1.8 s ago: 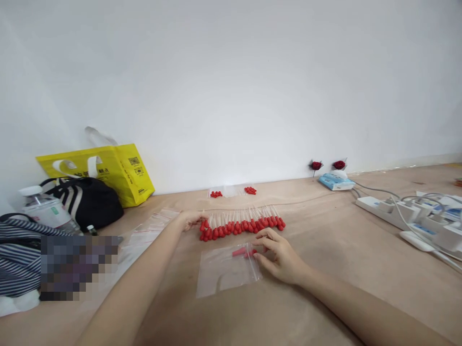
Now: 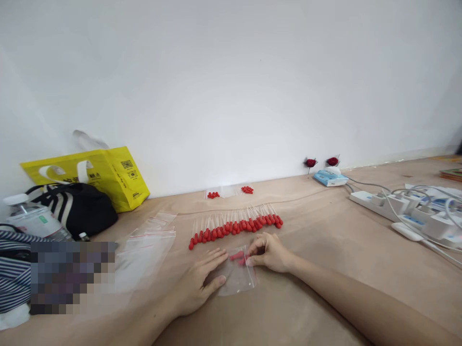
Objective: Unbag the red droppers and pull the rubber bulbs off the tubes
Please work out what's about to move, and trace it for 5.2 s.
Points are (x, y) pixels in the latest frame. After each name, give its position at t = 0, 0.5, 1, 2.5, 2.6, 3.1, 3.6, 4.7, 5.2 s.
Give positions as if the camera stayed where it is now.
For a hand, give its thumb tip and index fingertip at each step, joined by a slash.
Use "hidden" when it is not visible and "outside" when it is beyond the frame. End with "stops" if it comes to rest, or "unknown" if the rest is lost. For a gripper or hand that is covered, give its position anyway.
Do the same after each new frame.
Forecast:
clear zip bag: (232, 274) (234, 276) (234, 275) (225, 275) (225, 274) (224, 274) (225, 274) (207, 295) (141, 262)
bunch of red droppers: (238, 258) (238, 261) (247, 261) (219, 231) (204, 226) (200, 230) (200, 233) stops
left hand: (226, 281)/(232, 257) (227, 283)/(234, 254) (228, 280)/(235, 255) (226, 223)/(219, 221) (214, 219)/(205, 216) (209, 225)/(199, 225) (206, 226)/(193, 221) (208, 278)/(207, 263) (137, 255)/(132, 249)
right hand: (244, 265)/(247, 260) (239, 271)/(244, 260) (246, 275)/(251, 264) (247, 251)/(254, 254) (250, 252)/(254, 254) (253, 252)/(254, 253) (253, 254)/(253, 254) (252, 294)/(238, 273) (253, 294)/(240, 275)

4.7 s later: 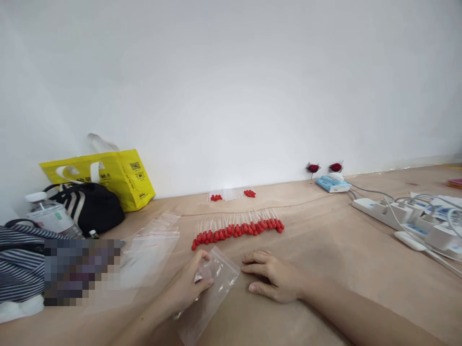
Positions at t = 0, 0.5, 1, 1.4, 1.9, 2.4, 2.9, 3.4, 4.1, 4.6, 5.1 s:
clear zip bag: (209, 293) (147, 259) (143, 264) stops
red rubber dropper bulb: hidden hidden (193, 246) (195, 245) (184, 232) (227, 257) (228, 253) (232, 255) (229, 254) (213, 254) (216, 253)
clear dropper tube: hidden hidden hidden (197, 227) (189, 218) (233, 250) (236, 249) (237, 252) (238, 249) (244, 242) (243, 244)
left hand: (210, 277)/(209, 262) (144, 251)/(139, 246) (203, 292)/(214, 269) (197, 247)/(199, 242) (186, 240)/(187, 235) (221, 264)/(225, 266) (224, 260)/(231, 251) (232, 259)/(236, 252) (225, 256)/(231, 260) (217, 251)/(214, 257) (210, 249)/(207, 246)
right hand: (253, 294)/(239, 273) (253, 294)/(241, 275) (264, 287)/(248, 259) (262, 283)/(248, 259) (263, 282)/(251, 260) (244, 260)/(238, 246) (239, 254)/(240, 255) (239, 254)/(235, 251) (243, 254)/(241, 255) (255, 250)/(243, 247) (245, 258)/(241, 259)

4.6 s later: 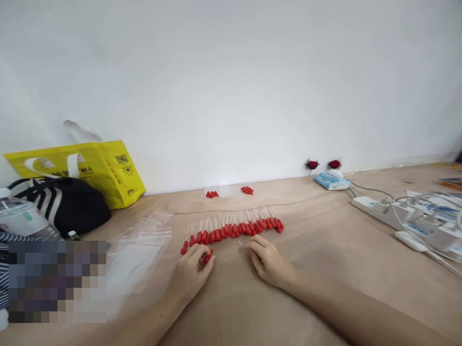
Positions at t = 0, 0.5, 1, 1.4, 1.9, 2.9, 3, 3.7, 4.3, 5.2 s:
clear dropper tube: (243, 246) (242, 248) (243, 256) stops
red rubber dropper bulb: (184, 248) (184, 248) (184, 248) (182, 242) (228, 261) (225, 261) (214, 254) (204, 256) stops
clear dropper tube: (188, 233) (189, 232) (189, 232) (196, 220) (239, 258) (242, 247) (246, 244) (245, 247) (246, 256) (246, 256)
red rubber dropper bulb: hidden hidden hidden hidden (192, 241) (192, 241) (192, 241) (192, 242) (189, 234) (233, 263)
clear dropper tube: hidden hidden hidden hidden (193, 228) (193, 228) (193, 228) (193, 228) (199, 224) (242, 263)
left hand: (213, 255)/(209, 261) (205, 253)/(201, 249) (186, 251)/(184, 243) (184, 247)/(178, 238) (222, 265)/(228, 261) (216, 263)/(223, 258) (212, 259)/(217, 253) (201, 246)/(195, 248) (190, 237)/(192, 233) (225, 270)/(232, 266)
right hand: (254, 252)/(241, 249) (243, 262)/(239, 263) (252, 251)/(248, 254) (255, 250)/(249, 245) (242, 258)/(236, 256) (256, 251)/(245, 246) (258, 250)/(246, 243) (247, 254)/(242, 255) (260, 247)/(254, 246) (244, 264)/(239, 263)

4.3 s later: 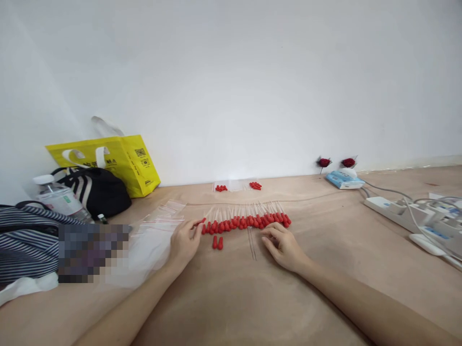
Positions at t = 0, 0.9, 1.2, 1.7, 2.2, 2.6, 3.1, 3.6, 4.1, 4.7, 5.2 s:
red rubber dropper bulb: (200, 222) (240, 250) (239, 253) (240, 256) (212, 242) (210, 243) stops
clear dropper tube: (209, 213) (249, 250) (247, 253) (248, 257) (256, 233) (257, 241) (255, 246) stops
red rubber dropper bulb: hidden hidden hidden hidden (204, 228) (204, 228) (204, 230) (194, 226) (208, 237) (236, 258) (233, 259)
clear dropper tube: hidden hidden hidden hidden (204, 216) (204, 216) (206, 218) (203, 210) (241, 252) (244, 258) (243, 259)
left hand: (201, 225)/(203, 222) (233, 256)/(240, 253) (237, 257)/(244, 246) (233, 257)/(242, 257) (214, 243)/(217, 239) (214, 240)/(206, 241) (204, 222)/(200, 222) (196, 223)/(196, 215) (235, 258)/(240, 254) (235, 260)/(238, 261) (228, 259)/(236, 258)
right hand: (267, 239)/(261, 237) (250, 252)/(246, 251) (250, 254)/(247, 254) (251, 256)/(242, 256) (266, 241)/(255, 233) (266, 238)/(258, 240) (261, 239)/(253, 241) (267, 238)/(261, 235) (244, 259)/(238, 251) (252, 258)/(238, 258) (259, 257)/(246, 256)

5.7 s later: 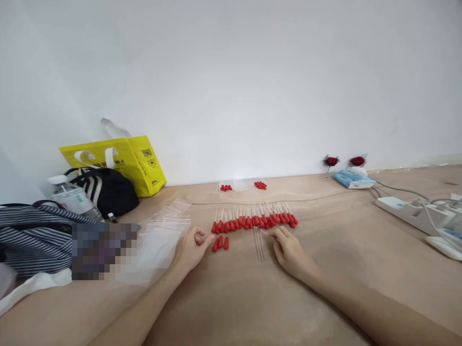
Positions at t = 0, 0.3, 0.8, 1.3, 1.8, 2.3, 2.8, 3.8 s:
red rubber dropper bulb: (218, 248) (203, 241) (203, 241) (203, 241) (203, 241) (206, 236) (212, 246) (212, 246)
clear dropper tube: (263, 235) (264, 247) stops
red rubber dropper bulb: (214, 228) (214, 228) (215, 228) (204, 218) (246, 257) (253, 242) (252, 243) (248, 252)
clear dropper tube: (217, 214) (217, 214) (217, 214) (211, 201) (259, 254) (265, 242) (264, 243) (256, 252)
left hand: (213, 236)/(205, 238) (209, 229)/(208, 237) (217, 225)/(212, 232) (207, 220)/(205, 226) (230, 250)/(233, 250) (206, 239)/(209, 237) (208, 235)/(208, 233) (243, 252)/(250, 255)
right hand: (277, 241)/(268, 239) (269, 240)/(262, 241) (261, 247)/(257, 240) (266, 246)/(260, 238) (262, 252)/(256, 250) (270, 244)/(263, 240) (267, 245)/(261, 243) (257, 253)/(253, 252)

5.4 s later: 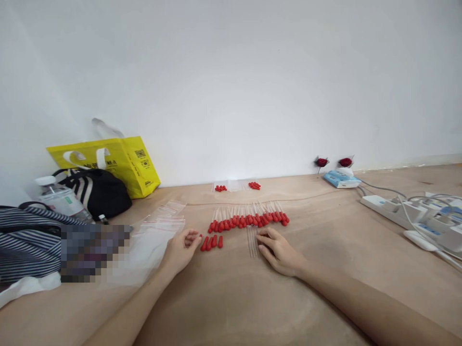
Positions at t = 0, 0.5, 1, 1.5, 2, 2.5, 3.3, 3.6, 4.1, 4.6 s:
red rubber dropper bulb: (211, 228) (211, 228) (212, 226) (209, 224) (204, 221) (235, 248) (240, 255) (219, 241) (199, 234) (203, 236)
clear dropper tube: (214, 214) (214, 214) (214, 213) (212, 212) (216, 212) (246, 247) (248, 254) (261, 238) (261, 240) hidden
left hand: (201, 236)/(199, 235) (203, 231)/(201, 232) (216, 226)/(206, 236) (215, 225)/(208, 227) (206, 223)/(208, 220) (233, 251)/(238, 245) (235, 255)/(243, 256) (216, 242)/(221, 239) (203, 231)/(200, 234) (203, 227)/(202, 234)
right hand: (261, 247)/(254, 244) (263, 244)/(256, 243) (262, 245)/(257, 243) (263, 246)/(258, 243) (264, 244)/(257, 230) (248, 250)/(244, 249) (251, 254)/(242, 254) (271, 241)/(259, 237) (266, 237)/(262, 240) (259, 248)/(255, 241)

